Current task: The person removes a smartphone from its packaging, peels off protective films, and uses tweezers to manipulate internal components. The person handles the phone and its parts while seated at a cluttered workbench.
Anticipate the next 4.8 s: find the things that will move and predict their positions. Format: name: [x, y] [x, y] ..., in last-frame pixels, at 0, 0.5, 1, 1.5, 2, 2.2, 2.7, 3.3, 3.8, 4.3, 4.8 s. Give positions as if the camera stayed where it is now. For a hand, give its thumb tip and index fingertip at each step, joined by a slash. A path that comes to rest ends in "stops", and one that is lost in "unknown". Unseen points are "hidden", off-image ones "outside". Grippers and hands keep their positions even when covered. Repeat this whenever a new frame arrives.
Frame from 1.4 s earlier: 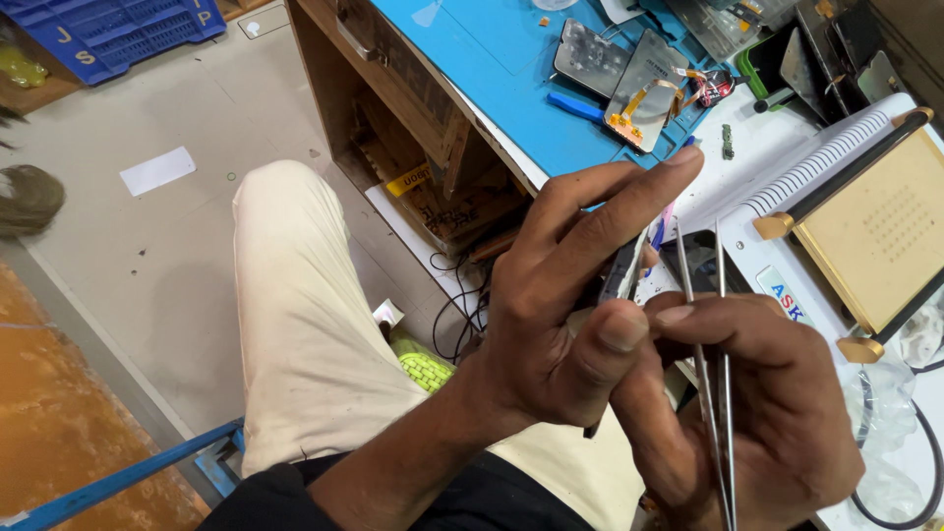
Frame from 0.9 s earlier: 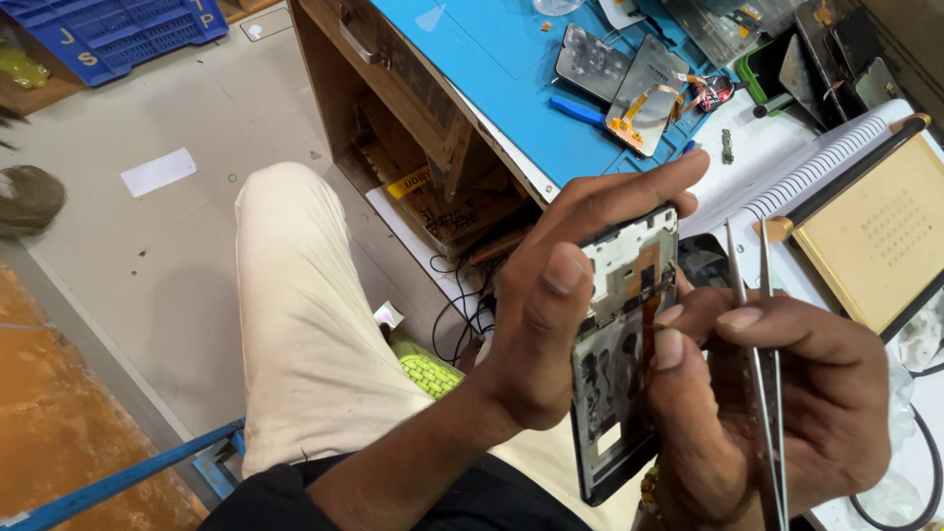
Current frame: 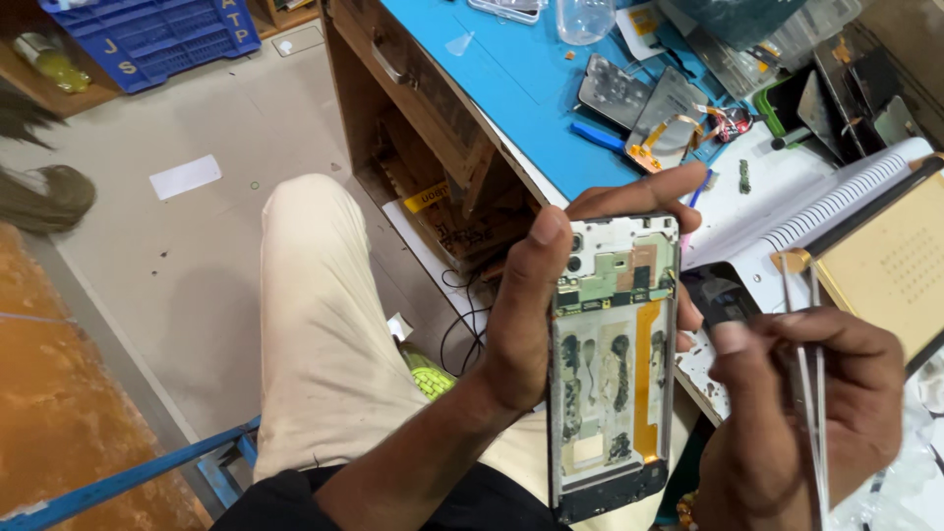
opened black smartphone: [614, 366] [601, 350] [610, 360] [599, 384] [613, 359] [614, 353] [613, 342] stops
metal tweezers: [810, 395] [767, 390] [706, 375] [698, 367] [715, 375] [729, 372] [698, 424] [693, 415] [693, 418] [694, 416] [723, 416]
left hand: [542, 209]/[680, 186] [538, 200]/[664, 172] [626, 260]/[680, 183] [642, 261]/[680, 189] [622, 243]/[672, 182] [604, 227]/[663, 181] [557, 220]/[660, 177] [547, 228]/[655, 171] [550, 224]/[654, 169] [547, 219]/[648, 170] [550, 228]/[660, 170]
right hand: [738, 325]/[788, 333] [707, 323]/[746, 319] [630, 321]/[684, 308] [621, 318]/[681, 311] [637, 327]/[698, 318] [651, 336]/[721, 319] [659, 382]/[668, 360] [675, 380]/[666, 363] [667, 371]/[655, 360] [660, 358]/[658, 351] [686, 372]/[684, 341]

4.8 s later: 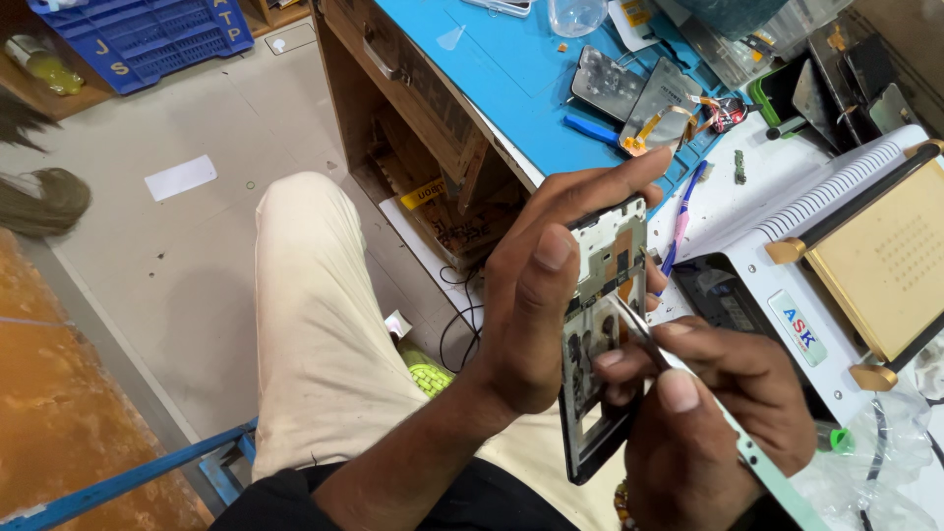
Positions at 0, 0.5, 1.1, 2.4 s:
opened black smartphone: [602, 338] [595, 363] stops
metal tweezers: [718, 416] [748, 420] [749, 411] [770, 381]
left hand: [536, 231]/[649, 170] [538, 222]/[669, 207] [549, 224]/[668, 218] [555, 222]/[673, 215]
right hand: [680, 373]/[678, 341] [684, 381]/[671, 347] [668, 378]/[666, 337] [683, 347]/[661, 314]

